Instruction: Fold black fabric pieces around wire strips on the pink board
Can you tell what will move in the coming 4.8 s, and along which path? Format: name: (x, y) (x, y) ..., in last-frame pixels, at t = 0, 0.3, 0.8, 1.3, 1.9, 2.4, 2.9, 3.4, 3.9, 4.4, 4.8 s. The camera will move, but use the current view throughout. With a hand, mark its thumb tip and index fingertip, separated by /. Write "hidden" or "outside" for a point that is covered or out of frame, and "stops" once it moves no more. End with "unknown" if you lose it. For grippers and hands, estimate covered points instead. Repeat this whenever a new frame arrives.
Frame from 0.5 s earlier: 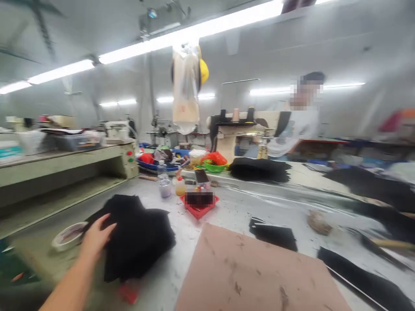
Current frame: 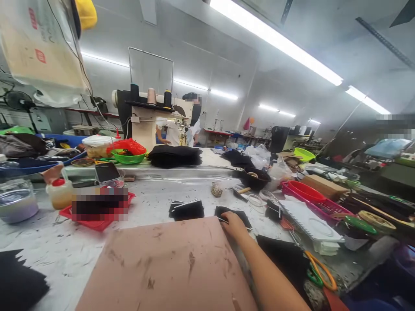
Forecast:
small black fabric piece: (233, 216) (233, 217) (208, 294) (214, 295) (203, 299) (203, 293) (203, 288) (201, 284) (199, 288) stops
large curved black fabric panel: hidden hidden hidden hidden hidden (285, 268) (280, 272) (256, 300) outside outside outside
thin white strip: hidden (225, 221) outside outside outside hidden hidden hidden hidden hidden hidden
right hand: (222, 219)/(221, 217) (225, 216)/(222, 217) outside outside (216, 299)/(222, 303) outside (266, 234)/(265, 229) (309, 265)/(308, 272) outside outside outside

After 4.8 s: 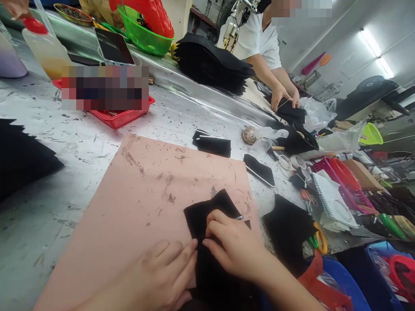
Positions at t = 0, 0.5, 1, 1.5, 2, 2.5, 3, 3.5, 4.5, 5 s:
small black fabric piece: (207, 210) (207, 210) (207, 210) (207, 210) (210, 206) (216, 198) (214, 198) (212, 199) (220, 200) (217, 200)
large curved black fabric panel: (216, 276) (229, 252) (232, 248) (238, 242) (240, 242) (241, 243) (239, 241) (238, 243) (243, 262) (246, 258)
left hand: (193, 287)/(199, 255) (201, 261)/(208, 247) (214, 268)/(213, 231) (222, 267)/(214, 234) unknown
right hand: (210, 239)/(210, 241) (230, 225)/(233, 230) (228, 222)/(230, 227) (245, 217)/(247, 210) (244, 217)/(249, 210) (248, 226)/(250, 230) (245, 213)/(251, 208) (244, 214)/(250, 209) (237, 245)/(229, 220) (249, 220)/(240, 211)

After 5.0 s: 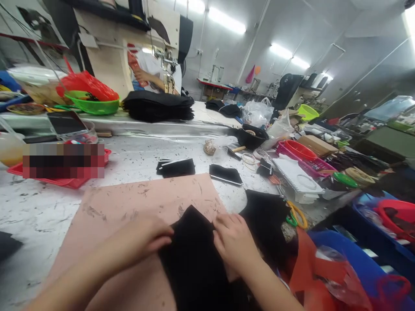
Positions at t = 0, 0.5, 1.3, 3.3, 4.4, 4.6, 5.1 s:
small black fabric piece: (188, 222) (181, 228) hidden hidden hidden hidden hidden
large curved black fabric panel: (196, 268) (191, 260) (177, 237) (178, 233) (152, 251) (157, 245) (160, 241)
small black fabric piece: (178, 168) (179, 167) (173, 303) outside outside outside outside
left hand: (167, 233)/(170, 237) (170, 170)/(166, 165) (173, 262)/(173, 266) outside outside outside outside/(155, 306)
right hand: (217, 230)/(209, 224) (212, 240)/(202, 231) (182, 260)/(170, 264) (179, 230)/(183, 223) (158, 262)/(151, 259) (160, 267)/(154, 263) (164, 275)/(158, 265)

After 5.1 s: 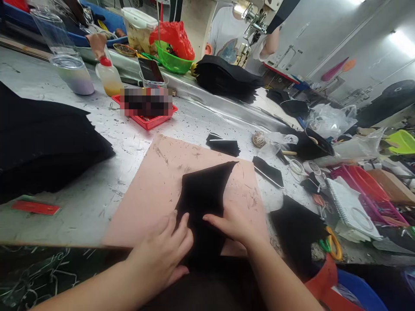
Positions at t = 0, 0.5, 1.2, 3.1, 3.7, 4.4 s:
small black fabric piece: (204, 244) (206, 242) (181, 232) hidden hidden hidden
small black fabric piece: hidden hidden (275, 171) (269, 163) (239, 193) (237, 210)
left hand: (188, 268)/(191, 233) (197, 273)/(202, 234) (216, 281)/(221, 240) unknown
right hand: (205, 216)/(201, 207) (221, 218)/(219, 197) (220, 218)/(221, 209) (259, 166)/(255, 164) (241, 196)/(232, 194) (227, 223)/(217, 227)

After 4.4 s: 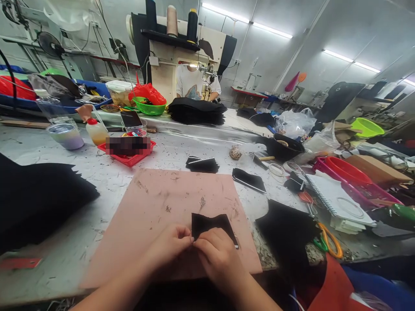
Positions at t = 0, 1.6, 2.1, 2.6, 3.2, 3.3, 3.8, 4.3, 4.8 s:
small black fabric piece: (213, 227) (198, 217) (204, 214) (210, 229) stops
large curved black fabric panel: (285, 235) (285, 229) (280, 230) (217, 279) (218, 285) (218, 286) (217, 286) (221, 271) (225, 269)
left hand: (197, 239)/(188, 244) (183, 220)/(174, 231) (190, 221)/(189, 223) (182, 252)/(188, 259) (189, 280)/(201, 264) (190, 279)/(201, 263) (192, 282)/(201, 263) (197, 276)/(203, 261) (211, 268)/(212, 247)
right hand: (201, 242)/(193, 248) (280, 214)/(271, 211) (298, 210)/(291, 209) (210, 253)/(212, 260) (204, 250)/(208, 254) (204, 249)/(208, 254) (203, 247)/(208, 253) (227, 241)/(230, 245) (224, 237)/(229, 242)

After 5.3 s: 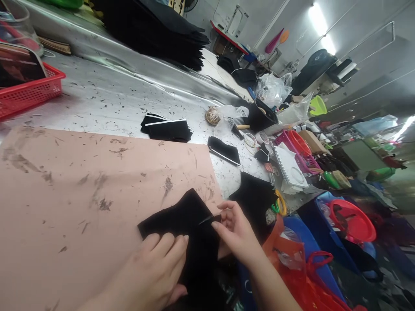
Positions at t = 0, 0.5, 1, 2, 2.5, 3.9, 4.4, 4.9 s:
small black fabric piece: (175, 217) (176, 216) (175, 213) (168, 214) hidden (155, 139) stops
large curved black fabric panel: (201, 259) (202, 259) (202, 269) (186, 252) hidden (183, 180) stops
small black fabric piece: hidden hidden (169, 128) (169, 129) (174, 126) outside outside (131, 293)
thin white strip: hidden hidden (167, 121) (170, 119) (177, 118) hidden (170, 266) hidden
left hand: (188, 280)/(187, 243) (189, 279)/(186, 249) (192, 257)/(195, 244) (157, 134)/(154, 135) (157, 120)/(155, 120) outside (116, 295)/(102, 302) (67, 286)/(91, 254)
right hand: (215, 221)/(218, 210) (211, 221)/(218, 213) (214, 213)/(216, 216) (203, 293)/(194, 264) unknown

